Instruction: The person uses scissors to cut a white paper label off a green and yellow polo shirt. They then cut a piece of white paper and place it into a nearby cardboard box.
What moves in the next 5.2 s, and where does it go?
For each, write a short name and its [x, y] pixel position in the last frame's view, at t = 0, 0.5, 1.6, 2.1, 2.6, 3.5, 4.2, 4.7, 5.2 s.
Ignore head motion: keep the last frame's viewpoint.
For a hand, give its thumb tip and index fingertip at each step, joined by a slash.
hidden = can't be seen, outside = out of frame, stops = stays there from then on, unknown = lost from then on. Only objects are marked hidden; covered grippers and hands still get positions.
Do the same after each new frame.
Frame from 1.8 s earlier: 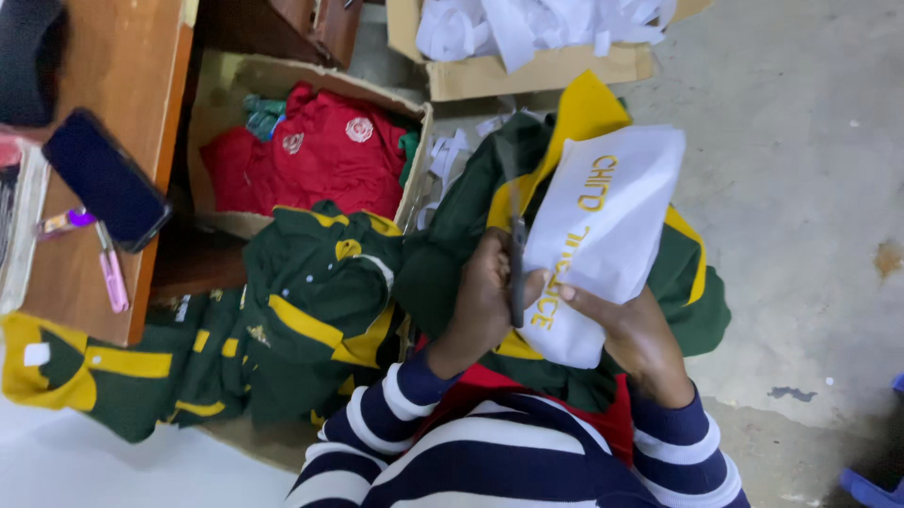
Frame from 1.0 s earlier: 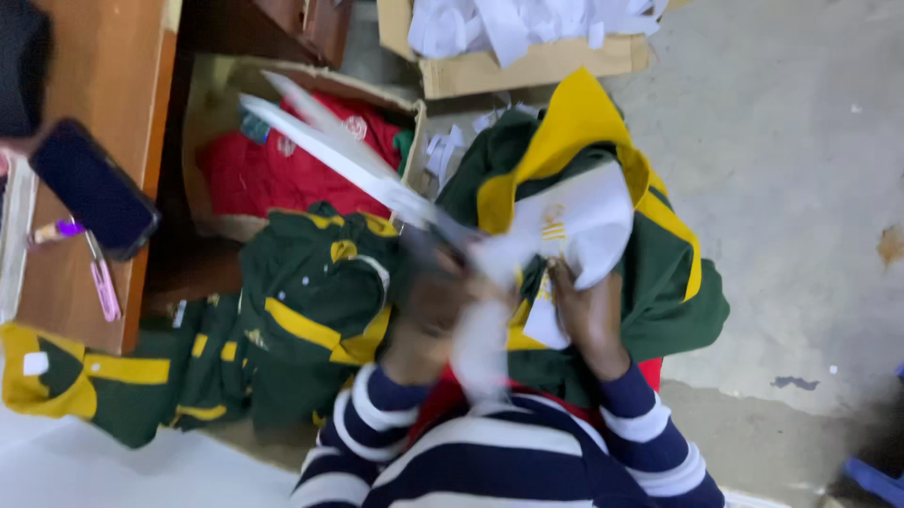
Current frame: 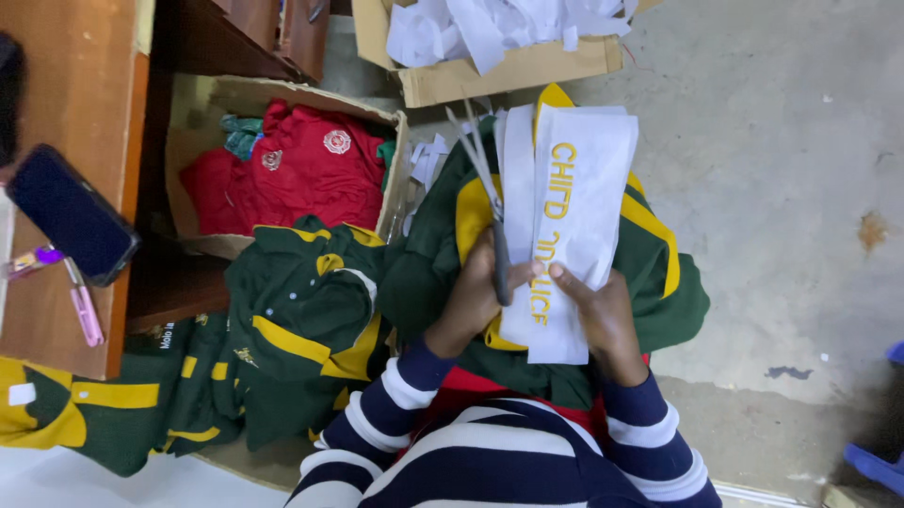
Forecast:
black-handled scissors: [497, 212] [528, 229] [440, 157] outside [511, 62] [473, 125] [407, 176] [498, 334] [511, 333]
green and yellow polo shirt: [544, 240] [531, 236] [563, 213] [558, 211] [559, 213] [556, 246] [553, 245] [545, 236] [549, 235]
white backing paper sheet: [568, 233] [574, 228] [497, 163] outside [457, 16] stops
left hand: [548, 267]/[524, 235] [545, 273]/[525, 249] [493, 217]/[466, 184] outside [540, 103]/[524, 78] [520, 211]/[512, 191] [475, 252]/[453, 231] [470, 402]/[458, 392] [478, 399]/[469, 391]
right hand: [537, 266]/[549, 273] [552, 261]/[564, 280] [511, 181]/[511, 173] [543, 184]/[520, 204] [483, 243]/[495, 252] [522, 247]/[559, 232] [540, 239]/[542, 240] [605, 241]/[601, 238] [605, 241]/[599, 241]

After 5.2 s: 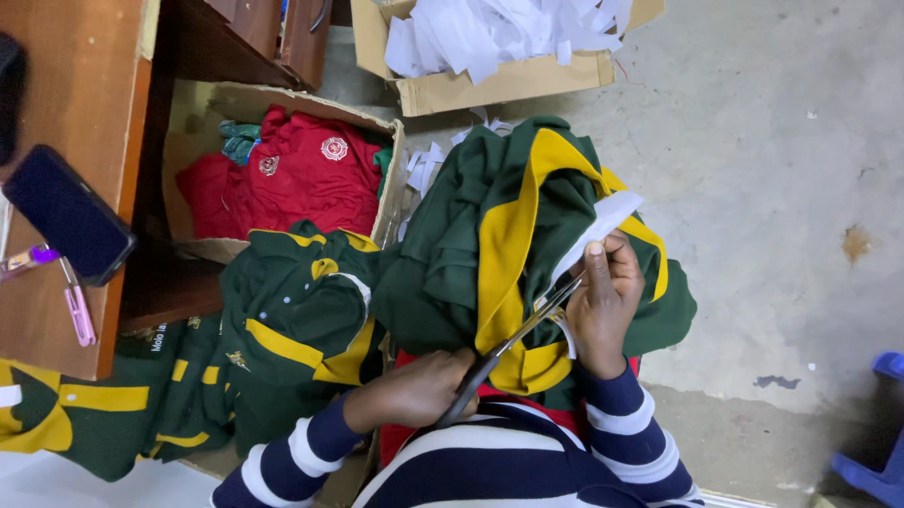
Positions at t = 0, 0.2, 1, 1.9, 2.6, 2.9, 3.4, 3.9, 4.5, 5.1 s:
black-handled scissors: [506, 343] [496, 340] [511, 299] [463, 303] [466, 315] [469, 316] [464, 309] [487, 343] [490, 319] [454, 245]
green and yellow polo shirt: [544, 247] [542, 248] [538, 238] [535, 241] [530, 241] [529, 242] [526, 237] [535, 245] [533, 244] [527, 237]
small white paper scrap: hidden hidden hidden hidden hidden hidden [519, 316] hidden hidden [550, 298]
left hand: [471, 409]/[463, 400] [471, 407]/[461, 396] [498, 349]/[481, 339] [412, 346]/[418, 337] [429, 364]/[418, 341] [435, 365]/[424, 348] [440, 355]/[432, 349] [477, 407]/[466, 388] [518, 378]/[506, 350] [474, 301]/[456, 273]
right hand: [597, 253]/[592, 253] [591, 254]/[589, 258] [560, 271]/[559, 282] [558, 281]/[551, 293] [551, 303]/[548, 306] [543, 309]/[539, 307] [539, 311]/[536, 318] [598, 353]/[591, 321] [539, 336]/[544, 341] [544, 287]/[538, 300]

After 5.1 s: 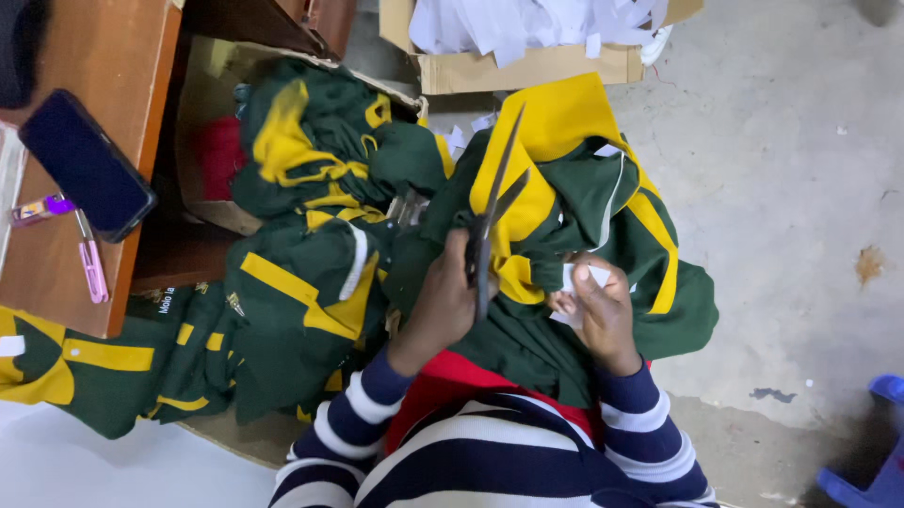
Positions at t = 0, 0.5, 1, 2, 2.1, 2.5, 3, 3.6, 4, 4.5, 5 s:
black-handled scissors: [484, 226] [468, 361] [491, 314] [220, 246] [57, 373] [172, 273] [318, 251] [296, 246] [333, 209] [378, 165] [398, 174]
green and yellow polo shirt: [558, 226] [555, 215] [551, 222] [407, 200] [319, 244] [331, 304] [308, 286] [313, 285] [300, 290] stops
small white paper scrap: [579, 289] [551, 275] [532, 288] [579, 302] [580, 292] [540, 276] [552, 263] [544, 258] stops
left hand: [500, 285]/[484, 255] [442, 414]/[432, 408] [479, 372]/[466, 354] [241, 280]/[201, 261] [134, 355]/[66, 349] [225, 327]/[191, 314] [318, 294]/[300, 277] [305, 287]/[274, 278] [328, 238]/[323, 244] [389, 174]/[380, 186] [415, 190]/[405, 199]
right hand: [574, 277]/[565, 291] [560, 262]/[542, 261] [521, 297]/[503, 296] [583, 309]/[585, 325] [584, 298]/[583, 312] [544, 275]/[552, 298] [554, 263]/[560, 289] [545, 260]/[553, 289] [543, 256]/[551, 283] [541, 253]/[539, 273] [540, 253]/[545, 278]

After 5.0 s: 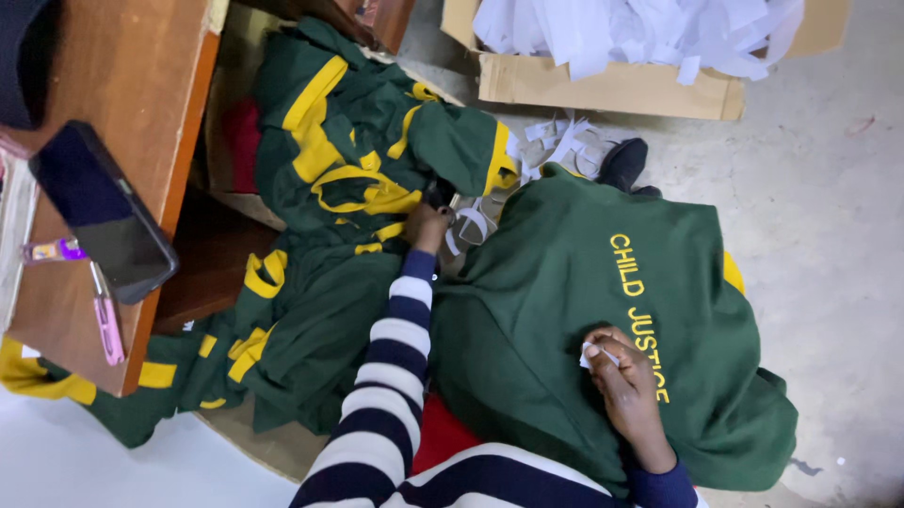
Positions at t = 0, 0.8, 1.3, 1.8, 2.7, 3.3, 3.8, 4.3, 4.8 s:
black-handled scissors: [438, 195] [413, 194] [424, 207] [609, 324] [534, 347] [430, 264] [597, 380] [527, 299] [519, 341]
green and yellow polo shirt: [607, 325] [607, 325] [607, 325] [584, 333] [616, 387] [620, 392] [615, 427] [597, 371] [621, 414]
small white paper scrap: [588, 354] [684, 313] hidden hidden hidden hidden hidden hidden hidden
white backing paper sheet: hidden hidden hidden hidden hidden [595, 401] [623, 289] [641, 270] [657, 378]
left hand: [455, 215]/[442, 222] [423, 213]/[404, 221] [446, 281]/[429, 250] [598, 406]/[605, 371] [563, 459]/[577, 425] [496, 342]/[497, 315] [609, 400]/[611, 396] [552, 366]/[546, 337] [586, 443]/[591, 419]
right hand: [593, 353]/[593, 379] [681, 290]/[668, 292] [806, 12]/[727, 43] [718, 350]/[735, 348] [589, 414]/[571, 395] [608, 438]/[604, 409] [689, 283]/[690, 284] [672, 308]/[673, 278] [641, 444]/[615, 425]

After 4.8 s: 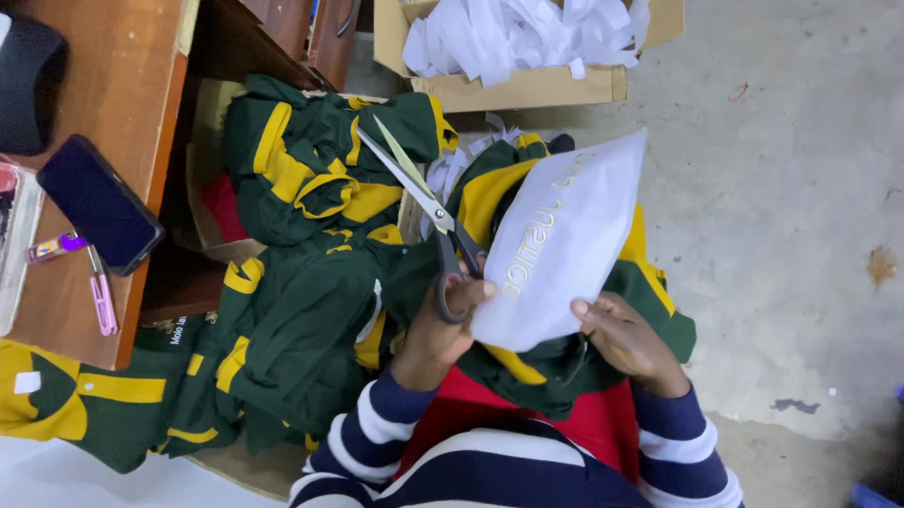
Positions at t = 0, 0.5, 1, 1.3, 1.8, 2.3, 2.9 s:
black-handled scissors: [442, 220] [493, 250] [517, 248] [504, 245] [491, 249] [217, 259] [512, 229]
green and yellow polo shirt: [544, 282] [521, 283] [544, 275] [540, 271] [551, 277] [562, 282] [554, 268]
white backing paper sheet: [562, 243] [590, 286] [571, 262] [567, 263] [556, 255] [537, 256] [561, 254]
left hand: [510, 293]/[513, 278] [534, 308]/[524, 297] [538, 292]/[524, 282] [531, 304]/[523, 294] [533, 316]/[524, 305] [304, 293]/[297, 252] [543, 289]/[532, 274]
right hand: [573, 315]/[552, 310] [590, 363]/[583, 348] [542, 314]/[555, 289] [531, 301]/[533, 300] [530, 298]/[540, 296] [534, 294]/[538, 303] [555, 296]/[569, 307]

